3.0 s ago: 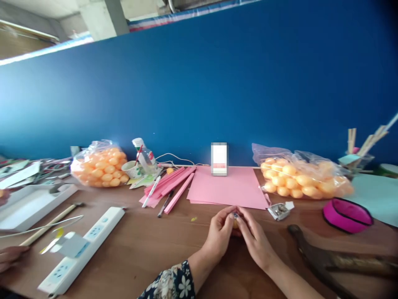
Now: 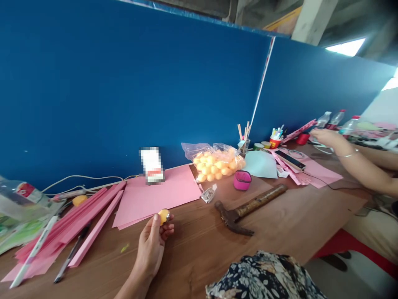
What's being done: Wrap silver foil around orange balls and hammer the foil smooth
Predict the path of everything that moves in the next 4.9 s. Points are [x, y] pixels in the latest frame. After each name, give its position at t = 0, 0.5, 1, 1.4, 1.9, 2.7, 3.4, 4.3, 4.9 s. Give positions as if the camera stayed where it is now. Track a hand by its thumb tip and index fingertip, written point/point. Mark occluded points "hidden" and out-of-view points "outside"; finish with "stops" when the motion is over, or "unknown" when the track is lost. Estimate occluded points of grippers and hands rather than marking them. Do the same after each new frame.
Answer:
orange ball with silver patch: [165, 217] [165, 217] [165, 217] [166, 218] [166, 219] [170, 221] [180, 227] [182, 229] [179, 225]
claw hammer with wooden handle: [250, 206] [250, 206] [250, 206] [250, 206] [250, 206] [277, 211] [231, 238] [226, 238] [230, 235]
left hand: [160, 215]/[167, 213] [161, 215]/[167, 212] [162, 216]/[169, 213] [162, 217]/[170, 213] [162, 217]/[170, 215] [178, 227]/[172, 209] [186, 234]/[181, 211] [187, 236]/[185, 216] [183, 233]/[179, 215]

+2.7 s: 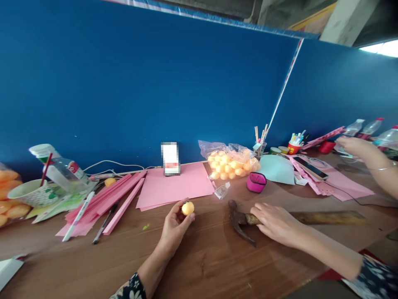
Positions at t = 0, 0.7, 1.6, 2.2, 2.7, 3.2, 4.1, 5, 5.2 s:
orange ball with silver patch: [188, 208] [197, 214] [199, 217] [195, 213] [198, 215] [199, 215] [196, 211] [196, 215] [197, 215]
claw hammer with wooden handle: [292, 218] [233, 233] [230, 232] [234, 230] [234, 229] [232, 230] [235, 228] [309, 230] [306, 223]
left hand: [195, 214]/[190, 199] [202, 221]/[198, 201] [203, 223]/[201, 206] [199, 220]/[196, 205] [201, 223]/[199, 207] [201, 221]/[200, 205] [195, 215]/[198, 205] [196, 216]/[200, 210] [196, 216]/[199, 210]
right hand: [263, 221]/[258, 221] [236, 244]/[228, 231] [232, 234]/[224, 233] [235, 233]/[227, 230] [232, 231]/[224, 230] [232, 232]/[224, 231] [233, 228]/[223, 226] [260, 224]/[256, 218] [263, 218]/[259, 213]

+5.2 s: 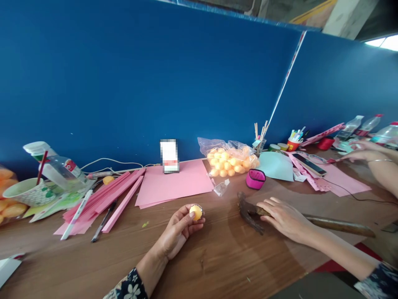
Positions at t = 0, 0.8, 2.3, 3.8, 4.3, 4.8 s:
claw hammer with wooden handle: [305, 219] [300, 213] [281, 207] stops
right hand: [262, 215]/[258, 210] [263, 212]/[258, 206] [222, 191]/[221, 188] [235, 187]/[233, 187] [218, 186]/[219, 183] [221, 185]/[221, 188]

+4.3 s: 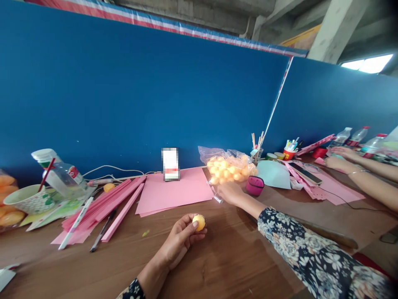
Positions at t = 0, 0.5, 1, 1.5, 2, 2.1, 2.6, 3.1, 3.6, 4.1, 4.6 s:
orange ball with silver patch: [198, 222] [199, 223] [198, 222] [193, 214] [190, 211] stops
left hand: [198, 221]/[200, 217] [199, 222]/[201, 218] [198, 221]/[200, 217] [192, 216]/[193, 208] [187, 213]/[187, 202] [187, 212]/[187, 203] [192, 216]/[188, 204] [194, 218]/[190, 206] stops
right hand: [218, 194]/[219, 191] [221, 193]/[221, 196] [215, 190]/[217, 192] [200, 201]/[201, 203] [201, 204]/[201, 205] [201, 205]/[200, 206] [198, 210]/[199, 211] [198, 211]/[198, 213] [197, 213]/[196, 216] stops

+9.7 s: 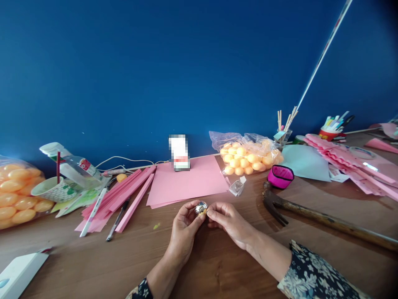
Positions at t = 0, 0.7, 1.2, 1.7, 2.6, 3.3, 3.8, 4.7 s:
orange ball with silver patch: [201, 208] [202, 209] [203, 208] [204, 210] [201, 210] [203, 211] [203, 212] [203, 217]
right hand: [208, 211]/[208, 215] [208, 210]/[208, 215] [209, 211]/[210, 215] [209, 210]/[211, 214] [206, 214]/[211, 215] [204, 214]/[206, 208] [205, 217]/[204, 209] [236, 186]/[236, 181]

